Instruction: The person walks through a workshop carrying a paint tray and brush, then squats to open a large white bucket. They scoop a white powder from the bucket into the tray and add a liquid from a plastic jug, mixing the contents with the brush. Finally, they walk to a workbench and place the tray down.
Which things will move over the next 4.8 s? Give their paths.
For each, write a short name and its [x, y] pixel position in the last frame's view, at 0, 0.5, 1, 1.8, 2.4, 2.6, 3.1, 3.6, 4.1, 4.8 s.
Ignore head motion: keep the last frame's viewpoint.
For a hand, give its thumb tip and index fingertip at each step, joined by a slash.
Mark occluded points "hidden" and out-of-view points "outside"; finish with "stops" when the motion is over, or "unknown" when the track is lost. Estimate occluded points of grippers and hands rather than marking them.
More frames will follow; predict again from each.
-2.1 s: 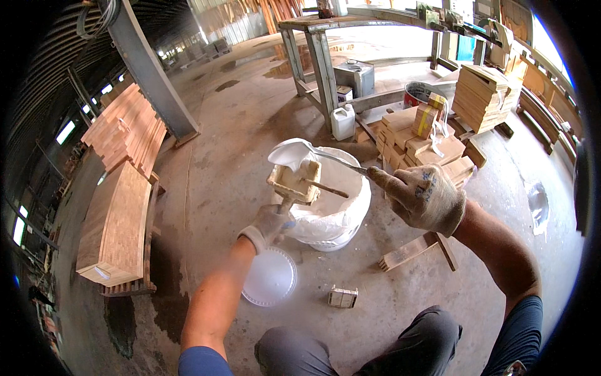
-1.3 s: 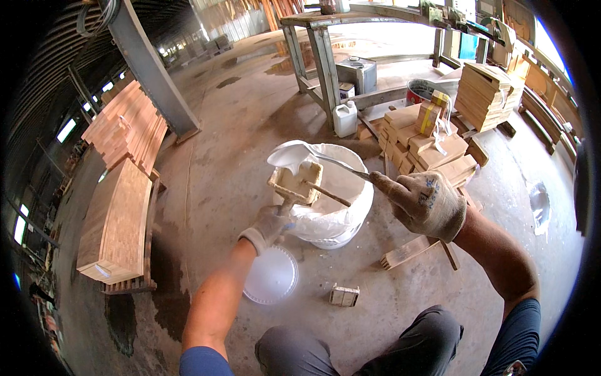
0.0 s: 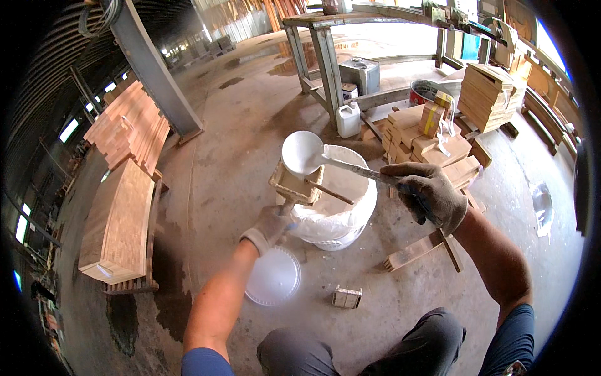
long-handled metal ladle: [331, 162] [353, 165] [352, 173] [352, 185] [355, 179] [355, 182] [360, 182] [361, 172] [327, 127] [318, 138]
square paint tray with handle and brush: [297, 182] [284, 167] [276, 168] [278, 171] [277, 171] [281, 173] [286, 175] [294, 176] [306, 170] [304, 174]
left hand: [295, 219]/[293, 220] [289, 214]/[286, 213] [278, 214]/[273, 211] [280, 215]/[274, 212] [278, 215]/[273, 214] [280, 215]/[275, 215] [282, 218]/[280, 218] [286, 215]/[284, 213] [301, 198]/[296, 212] [301, 200]/[295, 216]
right hand: [400, 183]/[385, 174] [402, 173]/[392, 172] [364, 191]/[365, 189] [387, 170]/[389, 179] [386, 172]/[382, 177] [390, 172]/[386, 177] [400, 176]/[395, 179] [409, 157]/[411, 165] [397, 121]/[386, 122] [392, 187]/[368, 154]

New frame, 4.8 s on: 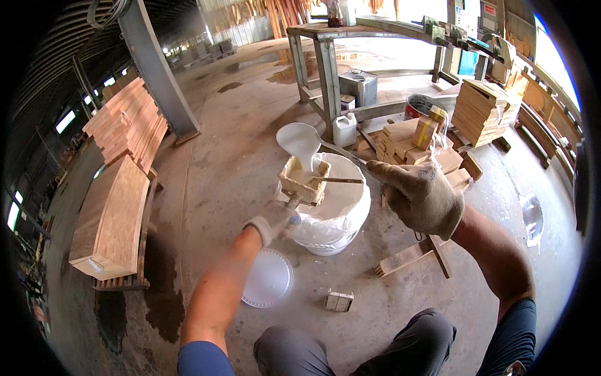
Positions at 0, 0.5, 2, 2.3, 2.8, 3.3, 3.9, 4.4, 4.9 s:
long-handled metal ladle: [326, 145] [325, 149] [326, 154] [328, 154] [327, 158] [330, 158] [331, 158] [336, 152] [361, 180]
square paint tray with handle and brush: [304, 180] [304, 182] [304, 184] [305, 184] [302, 185] [303, 185] [302, 184] [301, 182] [284, 176]
left hand: [301, 204]/[294, 219] [303, 203]/[295, 221] [299, 207]/[293, 224] [300, 211]/[295, 222] [299, 211]/[293, 222] [300, 213]/[293, 221] [301, 206]/[295, 222] [298, 198]/[293, 221] [281, 224]/[278, 220]
right hand: [390, 192]/[370, 162] [391, 204]/[372, 176] [391, 211]/[374, 181] [393, 212]/[375, 180] [390, 215]/[373, 182] [391, 215]/[374, 184] [390, 215]/[375, 183] [395, 205]/[381, 179] [382, 185]/[378, 188]

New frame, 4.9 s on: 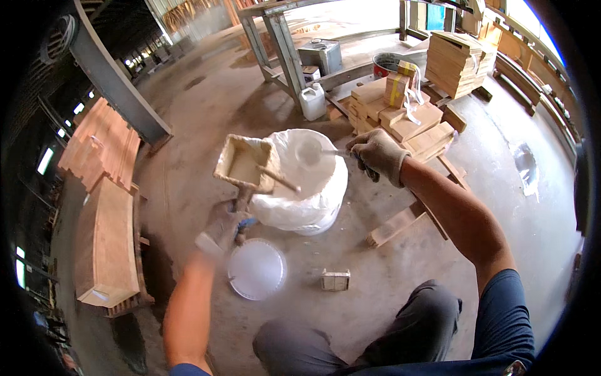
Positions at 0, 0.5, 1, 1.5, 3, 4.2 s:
long-handled metal ladle: [327, 153] [332, 164] [343, 165] [343, 165] hidden hidden
square paint tray with handle and brush: [246, 164] [257, 224] [284, 246] [314, 254] [353, 247] [351, 256]
left hand: [252, 215]/[250, 211] [253, 254]/[254, 248] [271, 276]/[274, 259] [301, 289]/[299, 287] [357, 273]/[357, 280] [369, 291]/[352, 306]
right hand: [353, 154]/[349, 158] [326, 161]/[334, 168] [357, 140]/[360, 150] [362, 274]/[359, 259] [370, 298]/[367, 290] [373, 279]/[373, 267]

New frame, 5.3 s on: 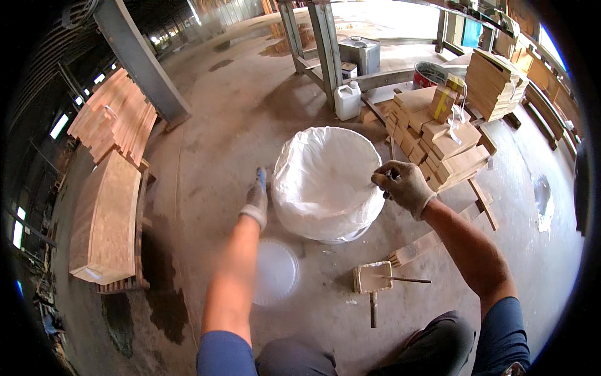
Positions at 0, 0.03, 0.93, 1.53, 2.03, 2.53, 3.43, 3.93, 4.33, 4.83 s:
long-handled metal ladle: [377, 183] [374, 183] [375, 193] [394, 208] [377, 197] stops
white plastic bucket liner: [328, 184] [328, 184] [326, 183] [345, 182] [345, 181] [335, 192] [341, 183] [331, 184] [336, 195] [336, 195]
left hand: [261, 171]/[271, 181] [259, 170]/[268, 180] [285, 135]/[282, 138] [404, 168]/[403, 168] [392, 197]/[392, 183] [339, 240]/[343, 215] [356, 210]/[361, 188] [353, 216]/[349, 191] [356, 246]/[360, 212] [319, 284]/[313, 257]
right hand: [374, 178]/[377, 178] [372, 179]/[376, 180] [395, 203]/[382, 195] [394, 213]/[382, 201] [372, 158]/[359, 147] [373, 180]/[376, 178] [360, 165]/[360, 140] [362, 171]/[364, 163] [376, 213]/[363, 194] [387, 218]/[393, 178]

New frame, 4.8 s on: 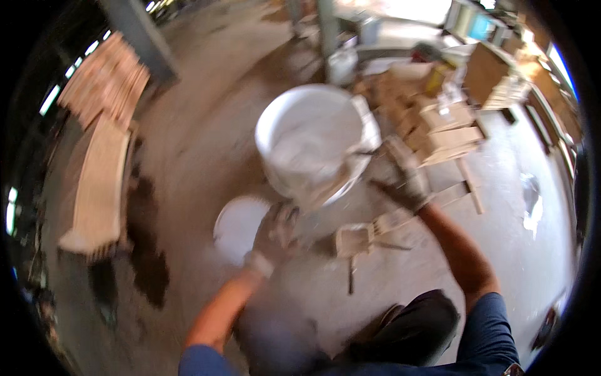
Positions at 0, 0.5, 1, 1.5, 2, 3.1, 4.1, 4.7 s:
round white bucket lid: [243, 230] [243, 230] [246, 228] [245, 230] [259, 219] [261, 219] [259, 215] [267, 85]
left hand: [302, 243]/[298, 214] [237, 270]/[238, 274] [234, 261]/[237, 262] [233, 260]/[237, 261] [240, 254]/[244, 256] [244, 247]/[248, 249] [239, 235]/[240, 234] [260, 145]/[266, 125]
right hand: [375, 181]/[385, 141] [378, 180]/[384, 154] [400, 218]/[408, 196] [402, 222]/[407, 201] [396, 224]/[399, 201] [384, 231]/[386, 212] [389, 231]/[389, 214] [377, 238]/[377, 219]

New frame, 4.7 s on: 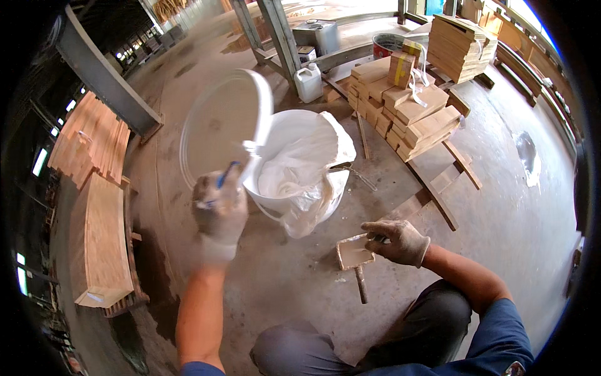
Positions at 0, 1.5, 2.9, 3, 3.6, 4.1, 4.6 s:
square paint tray with handle and brush: [355, 252] [355, 252] [355, 252] [355, 252] [355, 252] [352, 276] outside
round white bucket lid: [225, 132] [290, 151] stops
small crusted rectangular tray stand: hidden hidden hidden hidden [355, 248] [353, 267] [314, 336]
left hand: [237, 187]/[236, 168] [298, 201]/[298, 175] [241, 224]/[239, 222] [278, 262]/[278, 263] [370, 289]/[368, 293] [355, 319]/[356, 321] outside
right hand: [372, 245]/[368, 227] [327, 149]/[331, 124] [401, 216]/[404, 219] [406, 244]/[410, 248] [369, 273]/[369, 245] [360, 286]/[363, 268] outside/[330, 336]

